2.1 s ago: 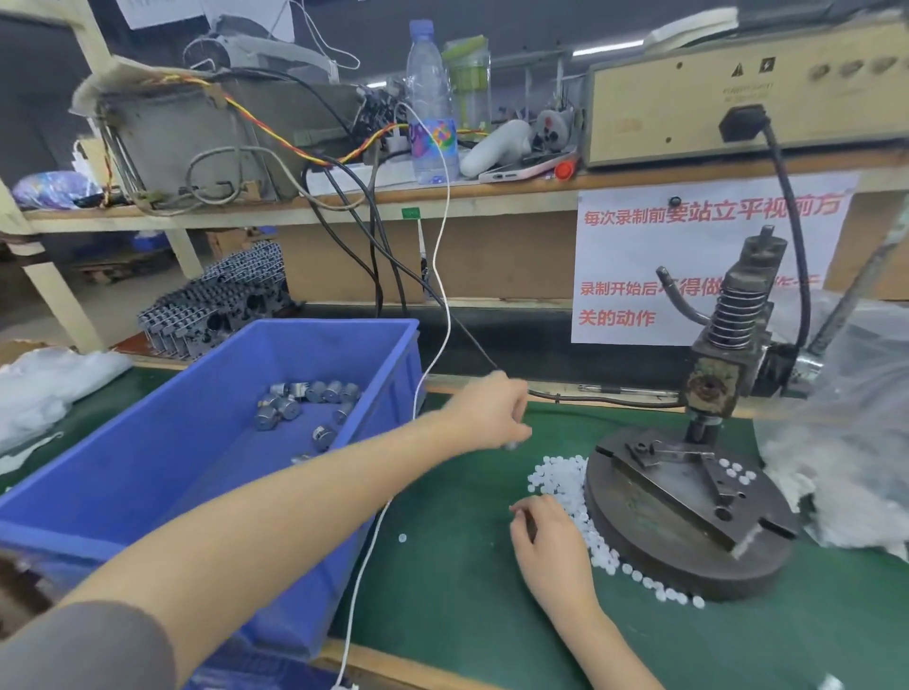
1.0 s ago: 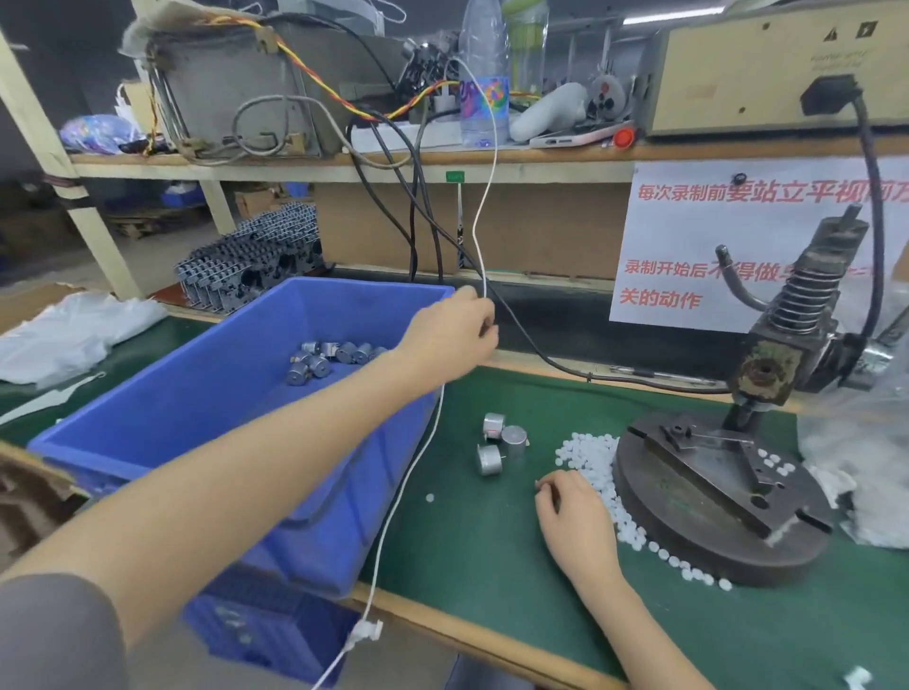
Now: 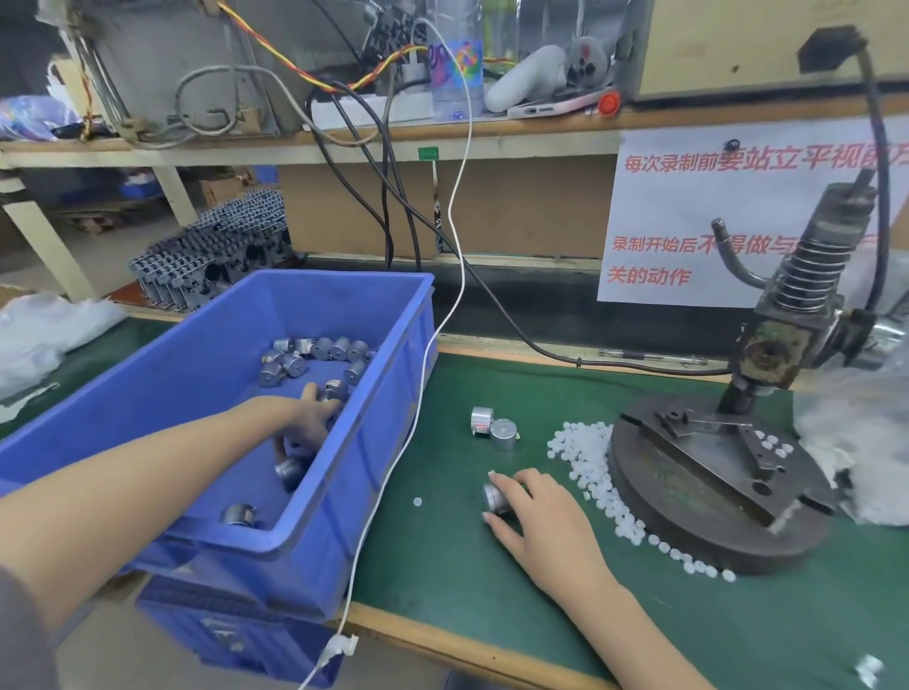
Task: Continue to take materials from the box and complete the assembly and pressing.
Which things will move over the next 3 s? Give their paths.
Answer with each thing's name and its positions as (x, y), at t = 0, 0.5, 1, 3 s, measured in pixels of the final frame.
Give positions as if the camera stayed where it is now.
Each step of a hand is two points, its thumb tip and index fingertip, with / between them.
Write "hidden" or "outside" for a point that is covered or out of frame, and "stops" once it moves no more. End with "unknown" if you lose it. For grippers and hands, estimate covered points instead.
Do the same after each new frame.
small silver motor: (496, 497) (497, 488) (524, 436) (534, 439)
left hand: (313, 455)/(327, 429) (330, 452)/(335, 410) (332, 422)/(320, 414) (442, 438)/(460, 404)
right hand: (486, 537)/(493, 491) (488, 533)/(499, 490) (517, 441)/(531, 416) (538, 456)/(532, 427)

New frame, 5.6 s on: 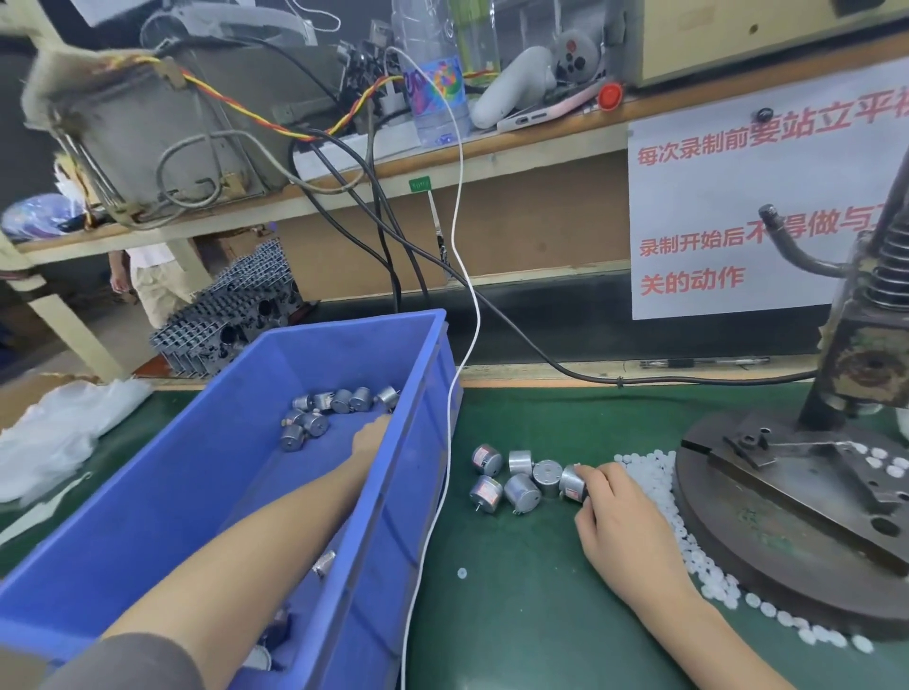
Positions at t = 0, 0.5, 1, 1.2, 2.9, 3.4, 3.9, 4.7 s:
small silver motor: hidden (398, 284) (560, 405) (562, 412) (552, 429) stops
right hand: (590, 508)/(576, 476) (585, 497)/(572, 456) (585, 528)/(576, 485) (588, 526)/(577, 486) (596, 502)/(583, 473) (596, 501)/(582, 474) (596, 500)/(581, 474) (618, 567)/(600, 512)

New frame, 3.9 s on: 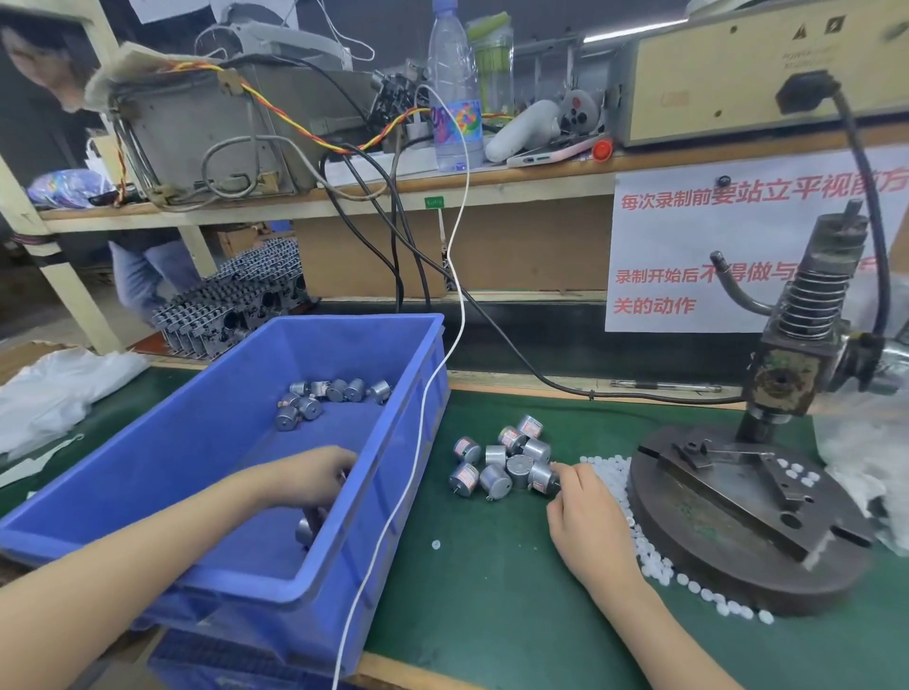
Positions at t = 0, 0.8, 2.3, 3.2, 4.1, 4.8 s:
small silver motor: hidden (540, 477) (697, 545) (680, 550) (578, 556) (576, 552)
left hand: (344, 486)/(357, 488) (541, 481)/(541, 443) (686, 601)/(651, 545) (584, 579)/(581, 579) (544, 543)/(560, 541) (539, 548)/(558, 551)
right hand: (561, 490)/(551, 468) (574, 548)/(564, 500) (691, 551)/(705, 525) (678, 555)/(678, 508) (577, 549)/(573, 492) (546, 583)/(546, 524)

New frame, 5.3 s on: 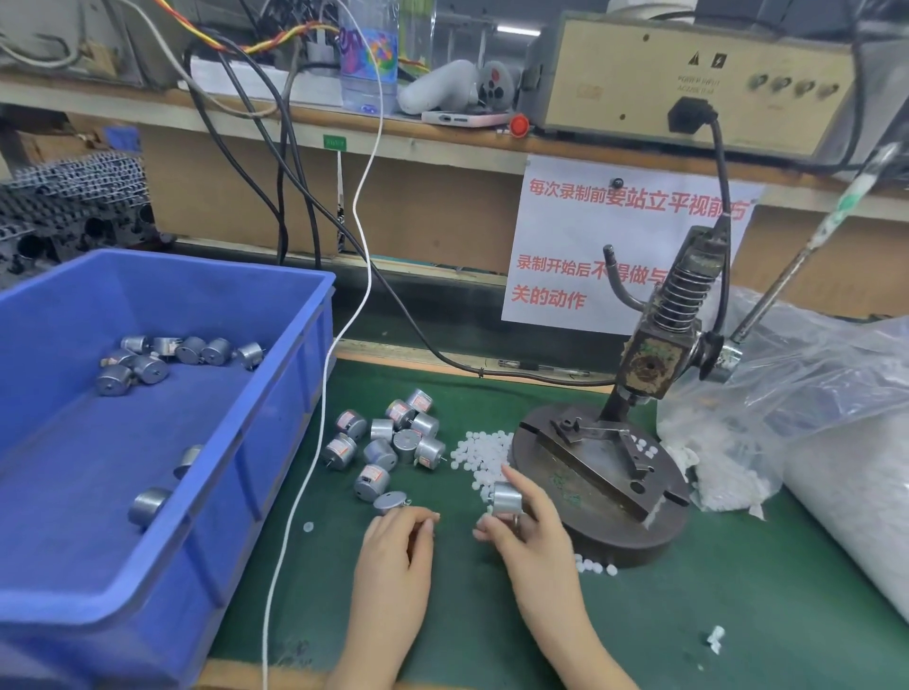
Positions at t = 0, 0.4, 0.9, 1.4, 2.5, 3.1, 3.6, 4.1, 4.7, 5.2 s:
small silver motor: (506, 499) (609, 471) (615, 440) (611, 438) (612, 442) (635, 486) (717, 549) stops
small silver motor: (391, 504) (391, 504) (391, 504) (391, 504) (391, 504) (383, 516) (377, 526) (483, 544) (530, 549) (553, 547)
metal press lever: (815, 245) (815, 245) (815, 245) (815, 245) (866, 250) (813, 243) stops
left hand: (427, 521)/(441, 521) (428, 523)/(444, 527) (430, 526)/(447, 533) (429, 527)/(447, 530) (423, 521)/(442, 521) (392, 510)/(406, 502) (383, 522)/(362, 496) (483, 545)/(474, 487) (492, 559)/(508, 502) (513, 541)/(509, 532)
right hand: (482, 516)/(492, 468) (588, 462)/(612, 454) (594, 443)/(604, 425) (590, 442)/(614, 429) (710, 385)/(739, 349) (606, 490)/(618, 465) (688, 544)/(715, 512) (488, 533)/(484, 504) (483, 561)/(510, 530) (506, 536)/(544, 502)

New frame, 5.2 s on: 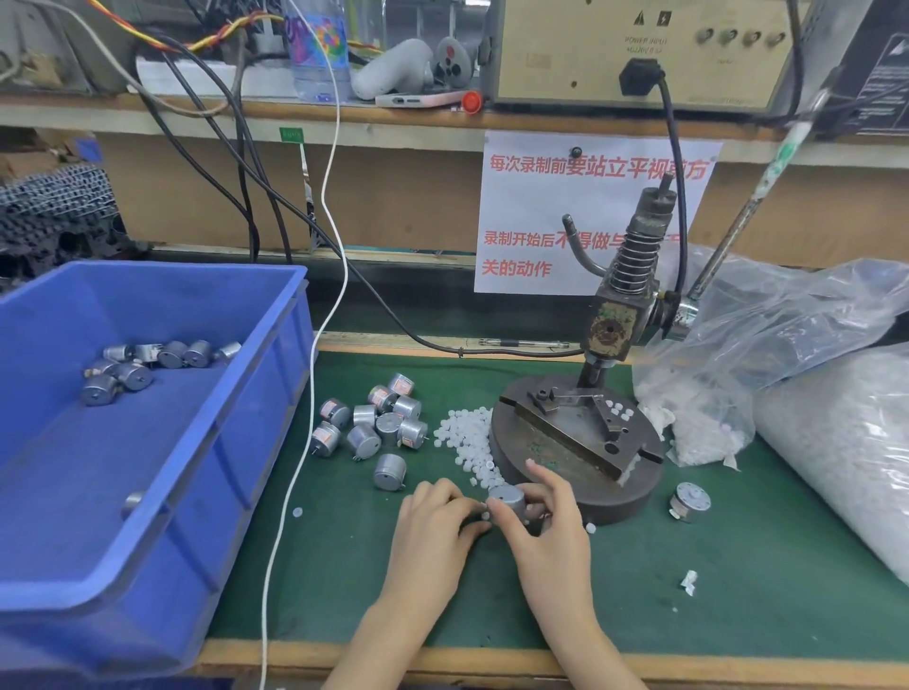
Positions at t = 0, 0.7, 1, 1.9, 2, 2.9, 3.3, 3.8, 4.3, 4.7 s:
small silver motor: (507, 502) (502, 503) (509, 505) (490, 508) (488, 506) (469, 510) (475, 499) (498, 496) (575, 427) (582, 405)
left hand: (494, 508)/(492, 501) (472, 506)/(466, 512) (496, 535)/(490, 522) (462, 505)/(459, 510) (461, 505)/(460, 508) (450, 499)/(454, 506) stops
right hand: (485, 504)/(518, 468) (495, 500)/(494, 480) (499, 496)/(498, 473) (483, 506)/(481, 476) (483, 500)/(478, 470) (466, 498)/(470, 447) (450, 551)/(453, 492) (480, 510)/(490, 456) (546, 437)/(571, 411) (561, 419)/(574, 391)

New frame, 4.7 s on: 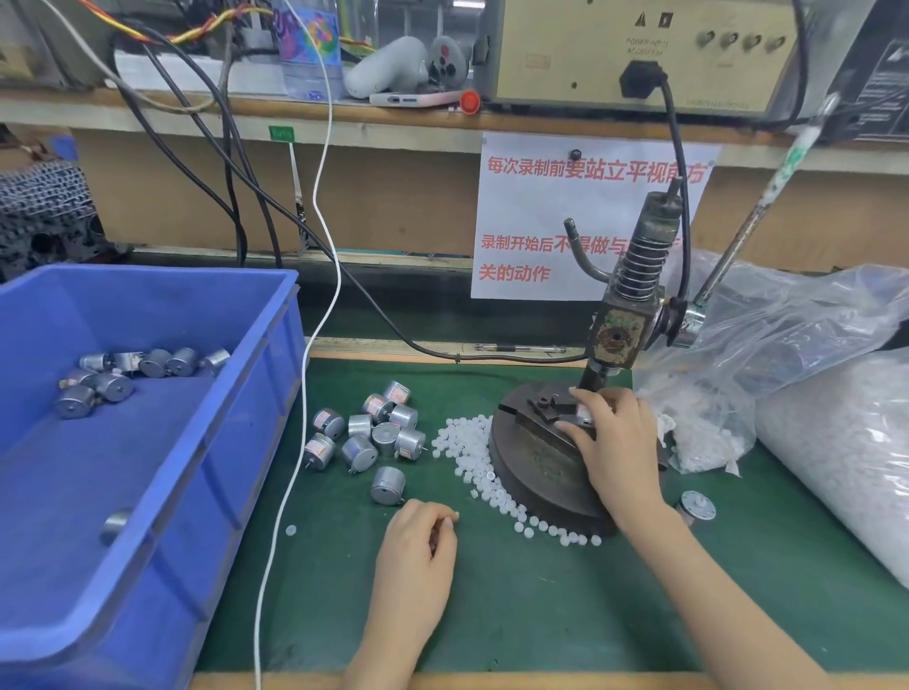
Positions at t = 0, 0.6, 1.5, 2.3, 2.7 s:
small silver motor: (587, 414) (584, 418) (590, 425) (591, 421) (622, 461)
metal press lever: (767, 199) (767, 199) (789, 283) (766, 211) (766, 211)
left hand: (445, 513)/(460, 514) (444, 515)/(460, 515) (451, 501)/(460, 503) (482, 493)/(475, 492) (489, 496)/(488, 489)
right hand: (563, 427)/(576, 398) (591, 427)/(573, 384) (678, 306)/(701, 317) (573, 422)/(590, 392) (596, 455)/(609, 423)

